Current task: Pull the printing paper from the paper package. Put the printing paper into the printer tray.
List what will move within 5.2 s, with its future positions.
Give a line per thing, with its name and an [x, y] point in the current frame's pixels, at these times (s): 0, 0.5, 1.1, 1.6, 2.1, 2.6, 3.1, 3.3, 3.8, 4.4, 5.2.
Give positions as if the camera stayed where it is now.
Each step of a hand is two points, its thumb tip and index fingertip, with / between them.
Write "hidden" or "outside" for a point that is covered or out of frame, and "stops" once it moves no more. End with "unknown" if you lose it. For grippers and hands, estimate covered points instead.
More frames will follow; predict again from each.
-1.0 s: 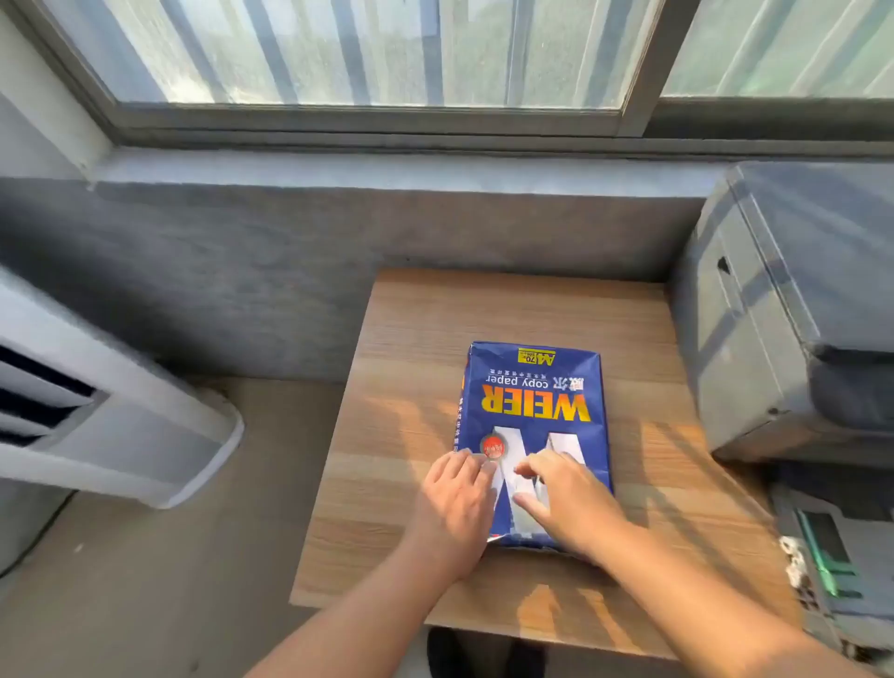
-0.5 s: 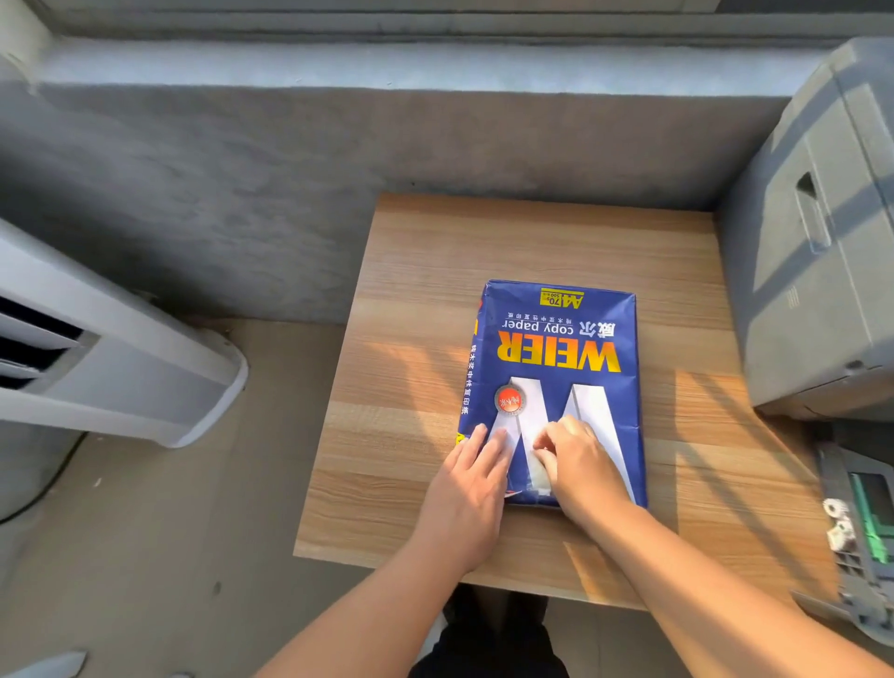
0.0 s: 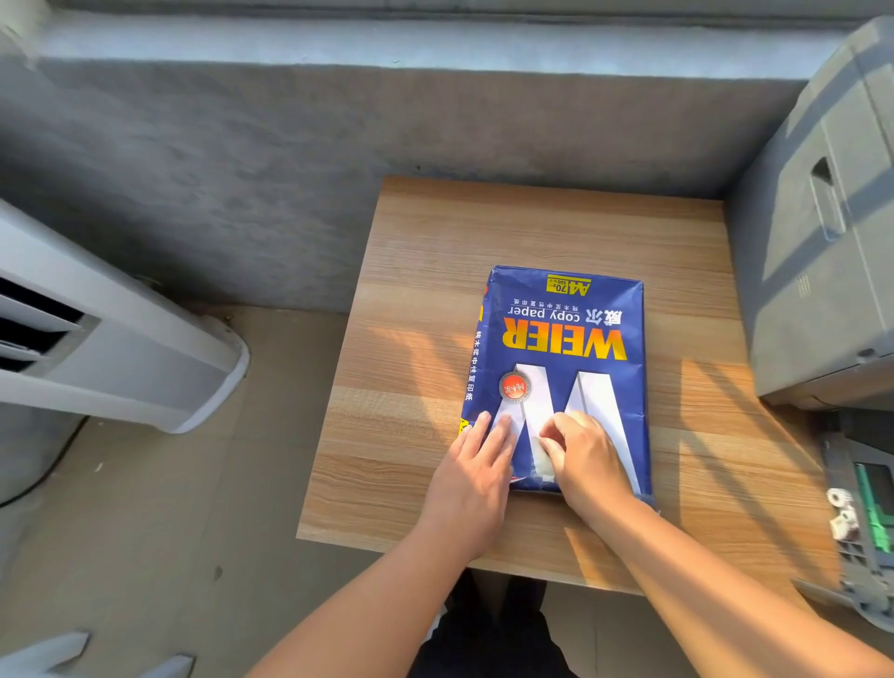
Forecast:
blue WEIER copy paper package: [562, 377] [560, 386] [561, 389] [558, 389] [560, 389] [562, 394] stops
stack of white printing paper: hidden hidden hidden hidden hidden hidden [562, 541] [562, 561] [572, 591] outside outside
left hand: [504, 470]/[509, 430] [511, 457]/[511, 424] [511, 494]/[512, 460] [507, 546]/[512, 515] [492, 542]/[490, 507] [487, 551]/[484, 517] [477, 554]/[473, 532] [477, 544]/[475, 524] [487, 598]/[471, 550] outside outside
right hand: [544, 437]/[548, 442] [565, 544]/[559, 552] [607, 518]/[608, 506] [625, 501]/[629, 497] [614, 518]/[622, 501] [624, 519]/[618, 514] [644, 583]/[640, 585] [639, 624]/[634, 619] [643, 605]/[655, 552] outside outside

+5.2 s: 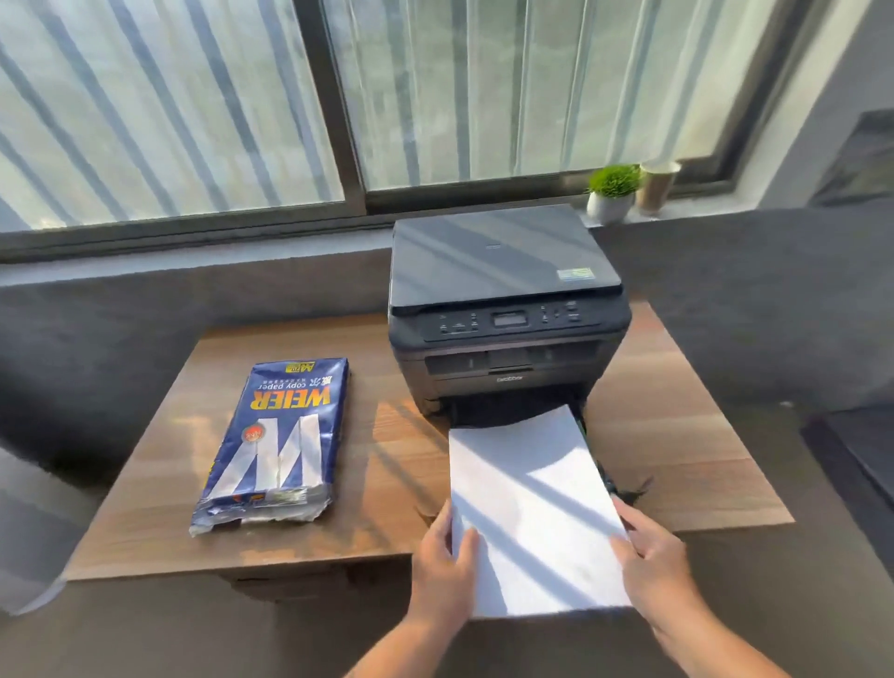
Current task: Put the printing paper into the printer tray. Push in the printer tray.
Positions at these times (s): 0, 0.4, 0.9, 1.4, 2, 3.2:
stack of white printing paper: [534, 509] [546, 464] [527, 434] [518, 428] [522, 434] [521, 421]
left hand: [478, 532]/[462, 507] [495, 480]/[470, 463] [469, 454]/[458, 448] [460, 458]/[462, 448] [464, 445]/[459, 434] [507, 516]/[506, 517]
right hand: [614, 540]/[605, 507] [618, 480]/[609, 457] [585, 443]/[583, 430] [572, 427]/[581, 418] [585, 447]/[588, 452] [588, 512]/[577, 521]

